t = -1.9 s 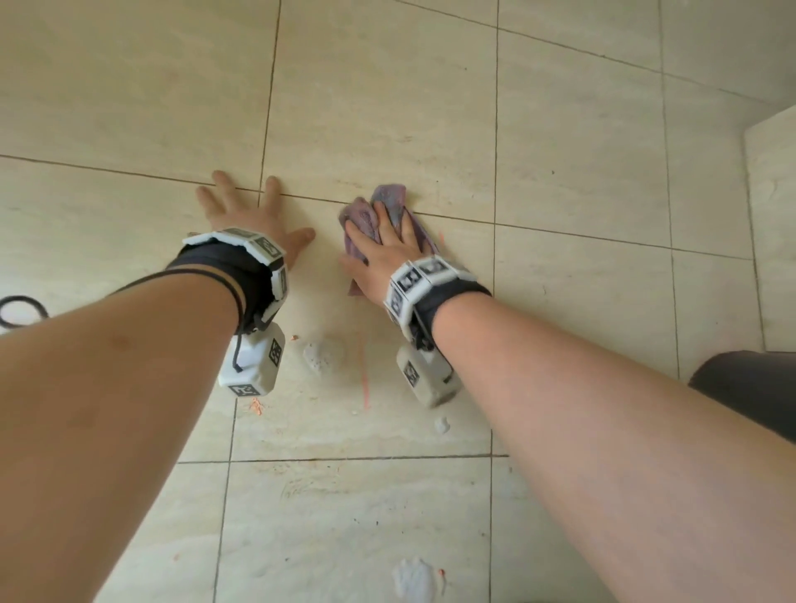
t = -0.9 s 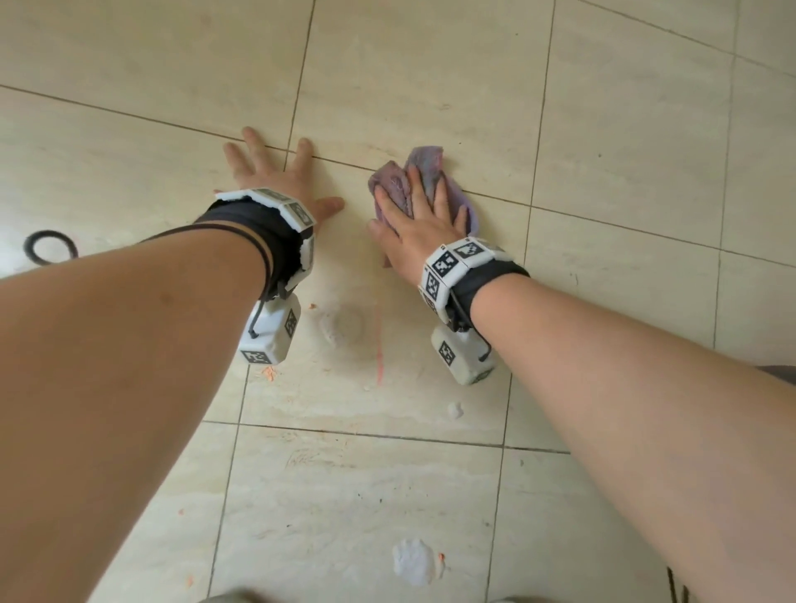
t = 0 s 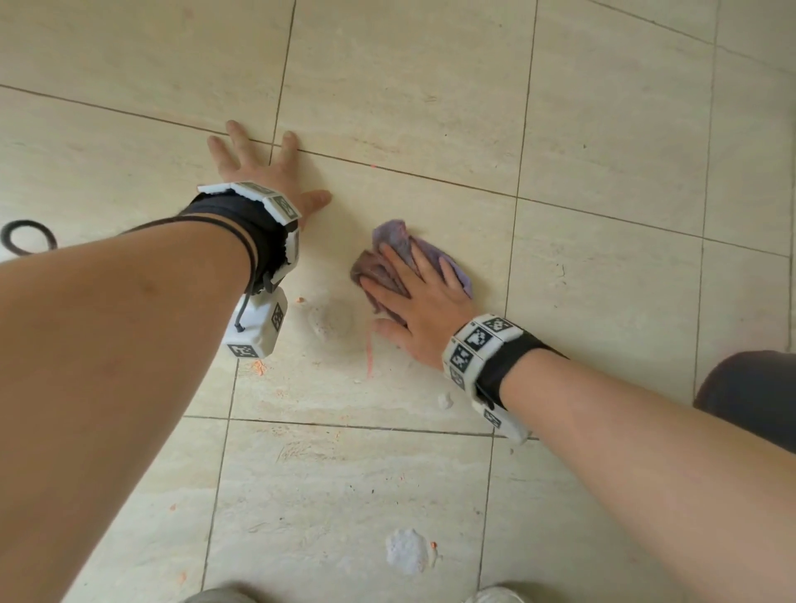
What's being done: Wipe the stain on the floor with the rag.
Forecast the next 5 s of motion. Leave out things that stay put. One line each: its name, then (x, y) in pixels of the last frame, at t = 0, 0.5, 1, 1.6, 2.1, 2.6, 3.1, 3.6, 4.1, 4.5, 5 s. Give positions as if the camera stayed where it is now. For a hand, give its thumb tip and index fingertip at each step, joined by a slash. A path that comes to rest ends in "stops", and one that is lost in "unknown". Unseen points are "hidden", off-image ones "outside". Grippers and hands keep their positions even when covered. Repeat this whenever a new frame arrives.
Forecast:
purple rag: (404, 265) (405, 224) (453, 272) (569, 291) (618, 312) (566, 309) (558, 246) (597, 151) (587, 205) (506, 179) (516, 130)
left hand: (329, 192)/(286, 133) (329, 191)/(287, 134) (343, 202)/(300, 141) (445, 216)/(414, 158) (482, 217)/(453, 154) (464, 221)/(442, 163) (460, 223)/(442, 160) (465, 220)/(443, 154) (465, 221)/(441, 152) (454, 225)/(428, 152) (419, 233)/(378, 149)
right hand: (372, 317)/(360, 271) (363, 266)/(360, 223) (411, 309)/(411, 265) (516, 301)/(539, 266) (568, 309)/(587, 286) (519, 322)/(535, 283) (512, 259)/(526, 224) (544, 147)/(568, 133) (540, 214)/(555, 187) (454, 200)/(467, 165) (462, 141)/(481, 118)

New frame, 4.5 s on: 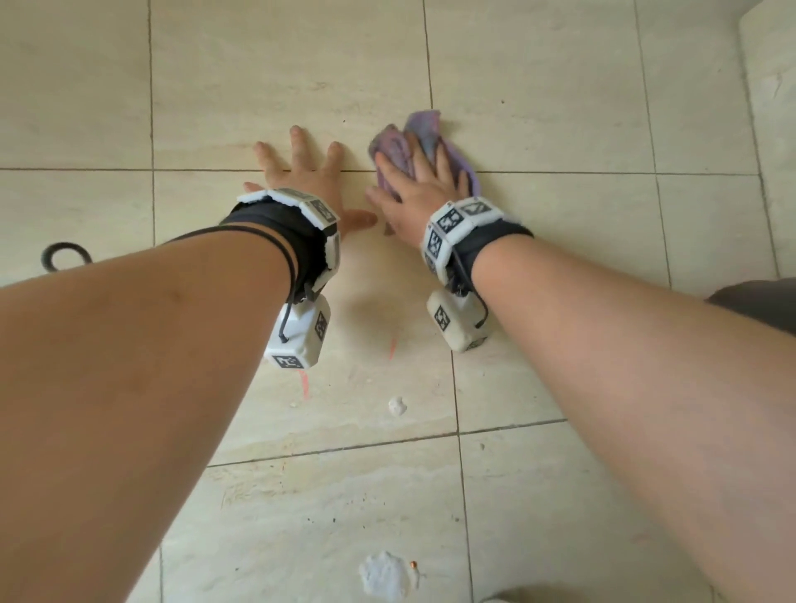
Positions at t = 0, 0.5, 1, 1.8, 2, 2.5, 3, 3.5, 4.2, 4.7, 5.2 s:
purple rag: (417, 154) (419, 99) (385, 182) (379, 147) (379, 144) (383, 148) (351, 262) (237, 325) (208, 358) (181, 294) (224, 291)
left hand: (375, 216)/(332, 143) (338, 232)/(276, 152) (341, 231)/(276, 149) (341, 232)/(281, 147) (344, 232)/(281, 148) (335, 236)/(289, 150) (243, 250)/(227, 172) (197, 261)/(187, 183) (178, 270)/(173, 202) (110, 260)/(108, 196) (112, 260)/(110, 197)
right hand: (364, 189)/(375, 149) (361, 124)/(383, 95) (346, 222)/(340, 181) (344, 190)/(335, 148) (345, 189)/(337, 146) (342, 183)/(347, 143) (290, 281)/(321, 241) (174, 353)/(200, 302) (125, 389)/(172, 332) (98, 320)/(146, 270) (149, 305)/(195, 264)

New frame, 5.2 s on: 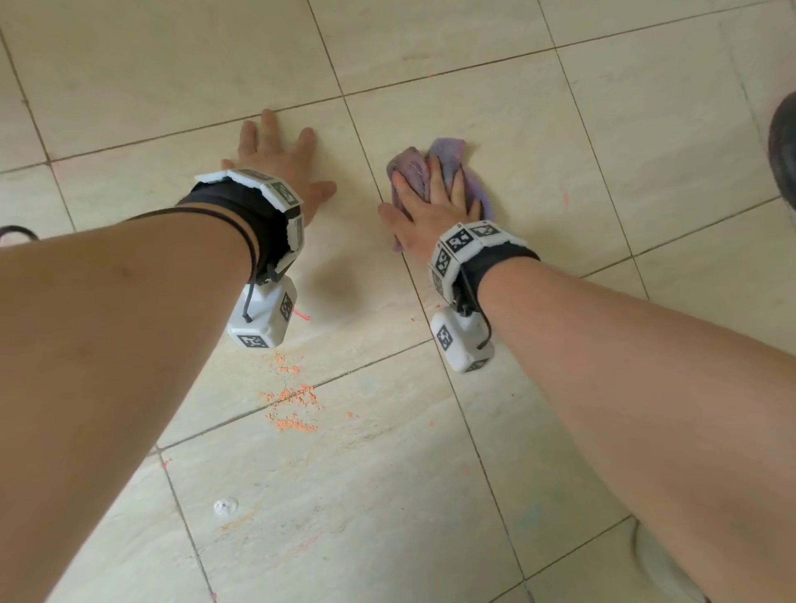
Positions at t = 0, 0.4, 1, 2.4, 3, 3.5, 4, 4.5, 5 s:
purple rag: (434, 183) (492, 225) (584, 244) (559, 188) (558, 261) (486, 301) (515, 235) (549, 189) (664, 207)
left hand: (330, 185)/(307, 133) (341, 185)/(309, 133) (444, 198)/(423, 151) (415, 206)/(397, 144) (416, 205)/(396, 150) (417, 202)/(394, 146) (417, 201)/(393, 146) (469, 200)/(447, 144) (531, 197)/(504, 144)
right hand: (380, 209)/(390, 174) (450, 257)/(452, 216) (533, 261)/(546, 225) (516, 212)/(520, 180) (510, 284)/(517, 246) (441, 341)/(439, 295) (461, 254)/(473, 217) (509, 210)/(513, 176) (617, 209)/(629, 193)

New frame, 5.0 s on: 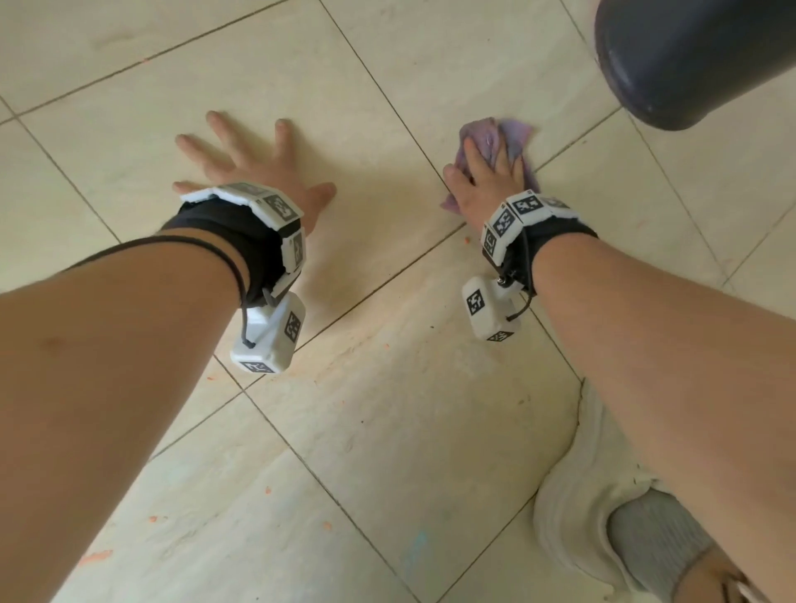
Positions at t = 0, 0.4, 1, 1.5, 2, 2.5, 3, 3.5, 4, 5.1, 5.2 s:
purple rag: (493, 154) (493, 226) (386, 319) (415, 255) (495, 352) (500, 311) (485, 285) (627, 337) (500, 376) (522, 302) (486, 327)
left hand: (332, 183)/(281, 126) (340, 188)/(291, 129) (289, 278)/(297, 207) (291, 273)/(280, 196) (316, 252)/(269, 183) (315, 252)/(270, 180) (393, 254)/(356, 198) (491, 291)/(477, 228) (450, 291)/(453, 232) (418, 287)/(404, 219) (419, 286)/(405, 215)
right hand: (440, 170)/(459, 145) (441, 237)/(468, 205) (316, 349)/(350, 297) (369, 291)/(373, 245) (435, 358)/(458, 317) (450, 326)/(462, 290) (440, 308)/(443, 265) (583, 336)/(599, 309) (435, 392)/(457, 347) (455, 312)/(474, 277) (423, 348)/(444, 301)

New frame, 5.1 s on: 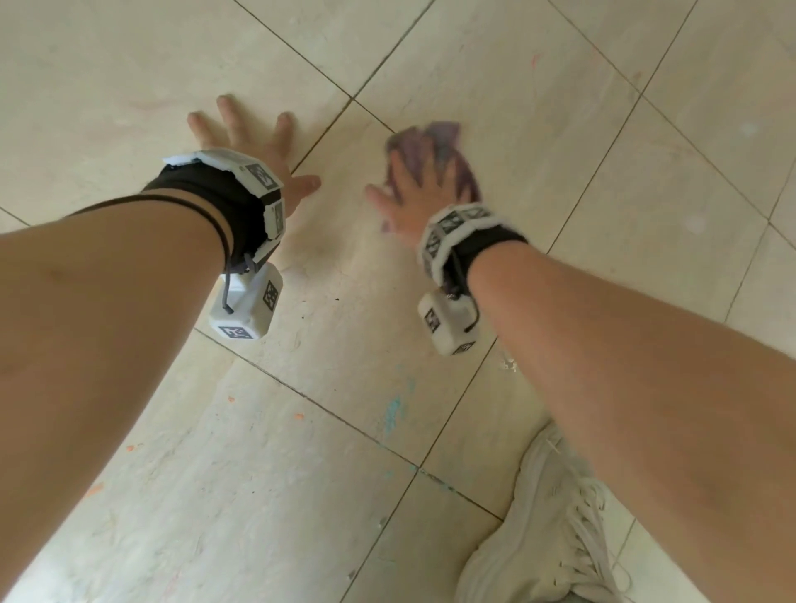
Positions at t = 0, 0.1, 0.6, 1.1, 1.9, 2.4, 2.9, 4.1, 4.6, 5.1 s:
purple rag: (428, 165) (398, 198) (437, 175) (524, 223) (604, 247) (609, 291) (565, 284) (570, 214) (565, 123) (546, 55)
left hand: (322, 180)/(287, 117) (323, 179)/(287, 113) (323, 178)/(289, 112) (383, 186)/(350, 124) (490, 229)/(461, 156) (492, 229)/(471, 150) (494, 222)/(472, 146) (498, 216)/(476, 124) (513, 164)/(479, 80) (519, 158)/(480, 69)
right hand: (359, 188)/(383, 161) (339, 232)/(354, 189) (378, 197)/(401, 158) (475, 231)/(493, 206) (544, 236)/(581, 223) (558, 285)/(585, 264) (518, 303)/(531, 263) (522, 233)/(530, 195) (524, 152)/(521, 116) (509, 78)/(503, 51)

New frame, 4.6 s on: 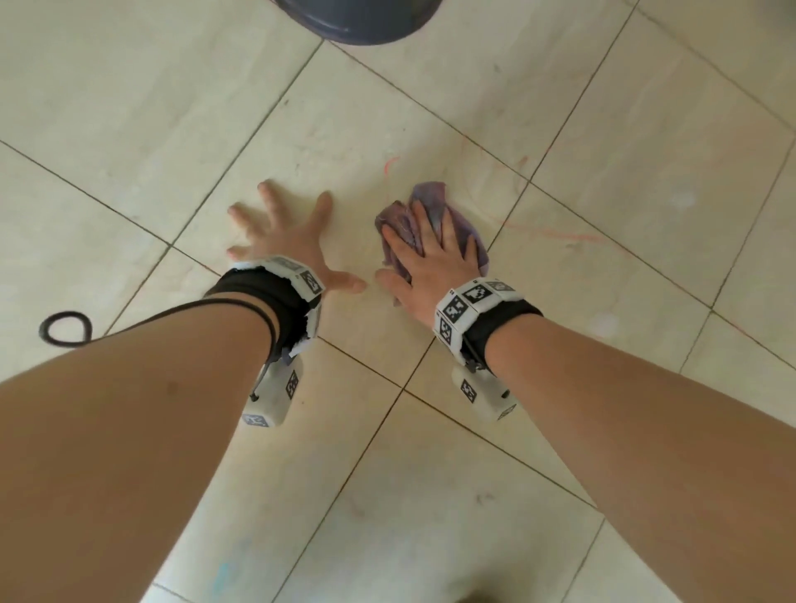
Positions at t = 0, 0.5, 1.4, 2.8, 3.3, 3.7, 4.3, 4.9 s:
purple rag: (428, 231) (401, 158) (427, 244) (602, 266) (565, 271) (487, 263) (520, 299) (566, 299)
left hand: (369, 283)/(327, 193) (375, 277)/(328, 181) (377, 271)/(329, 181) (457, 281)/(419, 193) (425, 284)/(391, 188) (429, 279)/(387, 180) (427, 278)/(389, 181) (434, 275)/(394, 174)
right hand: (378, 271)/(382, 224) (355, 191)/(359, 154) (373, 272)/(385, 230) (543, 260)/(576, 240) (511, 281)/(533, 246) (440, 287)/(448, 248) (471, 315)/(483, 274) (514, 306)/(536, 271)

